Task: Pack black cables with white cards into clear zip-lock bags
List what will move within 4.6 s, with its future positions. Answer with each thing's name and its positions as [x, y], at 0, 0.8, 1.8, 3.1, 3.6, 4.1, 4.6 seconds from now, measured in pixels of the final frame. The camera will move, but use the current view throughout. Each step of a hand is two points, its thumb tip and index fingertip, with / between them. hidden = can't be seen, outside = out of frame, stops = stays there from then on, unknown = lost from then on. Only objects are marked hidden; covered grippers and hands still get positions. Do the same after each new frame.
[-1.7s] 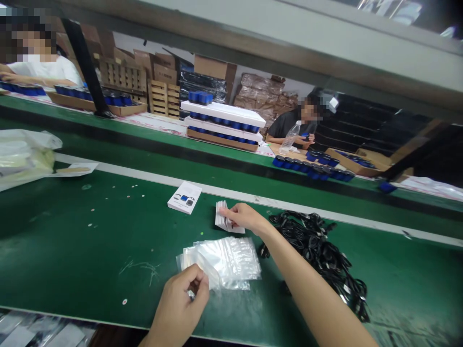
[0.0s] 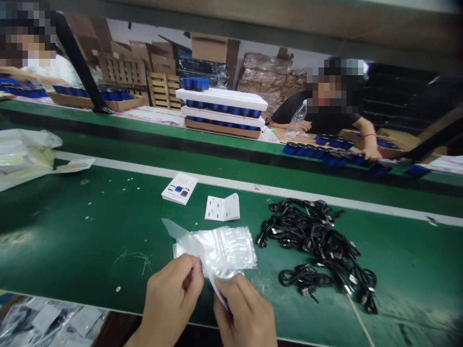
clear zip-lock bag: [190, 246] [197, 257] [198, 257] [210, 274] [214, 301] [228, 312] [231, 313]
white printed card: [219, 290] [197, 261] [201, 254] [209, 271] [214, 306] [228, 317] [231, 319]
coiled black cable: hidden hidden [234, 296] [216, 284] [211, 302] [226, 317] [229, 319]
right hand: [221, 289]/[213, 290] [219, 275]/[214, 269] [240, 308]/[229, 305] [231, 286]/[235, 289] [229, 300]/[230, 279] [246, 279]/[244, 294] [244, 277]/[248, 296]

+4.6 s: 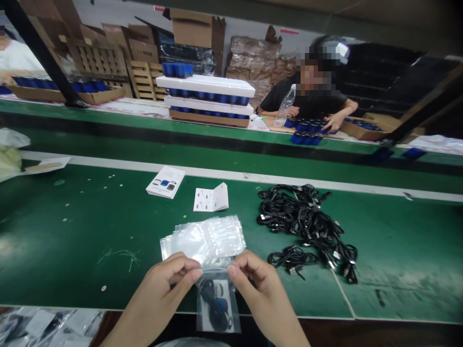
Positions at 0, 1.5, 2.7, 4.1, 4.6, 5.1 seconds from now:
clear zip-lock bag: [218, 300] [213, 302] [206, 316] hidden hidden hidden
white printed card: [218, 306] [213, 310] [206, 323] hidden hidden hidden
coiled black cable: [216, 306] [213, 308] [204, 323] hidden hidden hidden
clear zip-lock bag: hidden hidden hidden [207, 241] [184, 255] [185, 252]
left hand: [201, 267]/[200, 281] [200, 267]/[209, 274] [207, 283]/[203, 308] unknown
right hand: [230, 264]/[235, 282] [227, 272]/[217, 294] [214, 282]/[216, 302] [218, 240]/[222, 237] [209, 260]/[197, 255] [186, 299]/[174, 261]

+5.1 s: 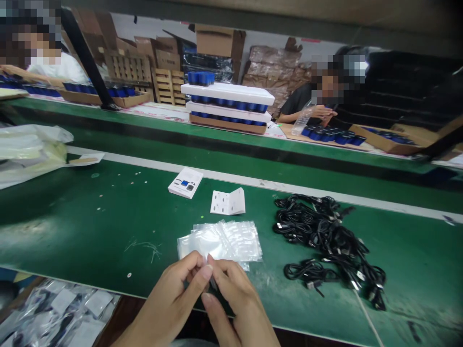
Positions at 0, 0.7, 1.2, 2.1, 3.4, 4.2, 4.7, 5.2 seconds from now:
clear zip-lock bag: [207, 250] [205, 255] [199, 257] [196, 258] [191, 253] [192, 249] [183, 229] [182, 228]
white printed card: hidden hidden hidden hidden [225, 201] [234, 198] [192, 268] [195, 283]
left hand: [210, 265]/[207, 287] [211, 258]/[203, 284] [206, 259]/[198, 285] [210, 273]/[206, 294] [189, 257]/[179, 280] [188, 257]/[183, 280] [178, 236]/[183, 251] [173, 236]/[177, 255]
right hand: [208, 294]/[198, 256] [202, 299]/[194, 272] [199, 299]/[193, 268] [216, 275]/[203, 286] [219, 191]/[225, 196] [230, 192]/[231, 193] [201, 277]/[198, 290] [191, 291]/[190, 307]

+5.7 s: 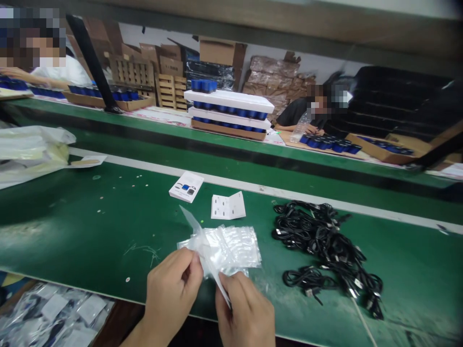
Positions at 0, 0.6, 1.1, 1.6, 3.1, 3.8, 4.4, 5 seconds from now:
clear zip-lock bag: [198, 241] [204, 260] [200, 249] [201, 246] [214, 263] [221, 305] [219, 314] [227, 306]
white printed card: [221, 285] [207, 258] [202, 247] [203, 243] [213, 255] [220, 307] [220, 320] [228, 311]
coiled black cable: [316, 282] [316, 282] [316, 282] [316, 290] [225, 277] [212, 301] [210, 317] [220, 307]
left hand: [195, 255]/[194, 281] [209, 288]/[212, 300] [213, 267]/[214, 264] [215, 264]/[215, 262] [219, 290]/[224, 304] [231, 311]/[227, 270] [226, 285]/[219, 292] [220, 278]/[217, 295]
right hand: [222, 285]/[216, 280] [229, 277]/[225, 265] [282, 276]/[268, 261] [328, 302]/[314, 285] [236, 279]/[239, 284] [226, 291]/[232, 301] [244, 286]/[241, 298] [245, 283]/[243, 297]

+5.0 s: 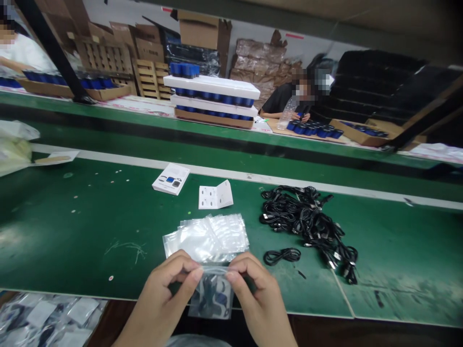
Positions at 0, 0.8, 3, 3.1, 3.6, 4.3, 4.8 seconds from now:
clear zip-lock bag: [212, 292] [211, 306] hidden hidden hidden hidden hidden
white printed card: [213, 297] [210, 316] hidden hidden hidden hidden hidden
coiled black cable: [208, 294] [208, 309] hidden hidden hidden hidden hidden
clear zip-lock bag: hidden hidden hidden hidden [211, 240] [194, 242] [194, 236]
left hand: [204, 267]/[203, 283] [203, 278]/[212, 297] unknown
right hand: [230, 269]/[228, 282] [220, 279]/[212, 287] [230, 226]/[226, 234] [229, 227]/[226, 236] [231, 238]/[229, 227] [200, 263]/[220, 260] [198, 266]/[192, 259]

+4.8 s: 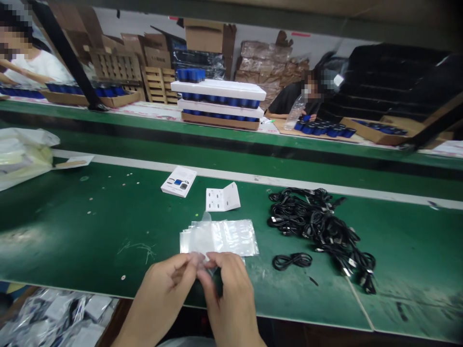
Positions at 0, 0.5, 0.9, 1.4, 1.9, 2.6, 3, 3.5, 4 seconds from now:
clear zip-lock bag: [203, 238] [201, 246] [185, 246] [191, 246] [192, 244] [186, 221] [184, 219] [194, 226] [202, 245]
white printed card: hidden hidden hidden [217, 196] [220, 198] [196, 268] [198, 276] [214, 272] [215, 260]
left hand: [200, 260]/[205, 272] [205, 264]/[198, 289] [189, 258]/[181, 280] [186, 251]/[180, 274] [188, 254]/[179, 275] [180, 232]/[185, 246] [174, 233]/[179, 247] [194, 249]/[198, 262] [211, 272]/[214, 280]
right hand: [206, 268]/[201, 261] [219, 262]/[211, 277] [214, 251]/[215, 267] [211, 190]/[218, 200] [213, 191]/[220, 202] [205, 271]/[199, 278] [185, 288]/[185, 297] [222, 278]/[213, 270] [227, 285]/[216, 298]

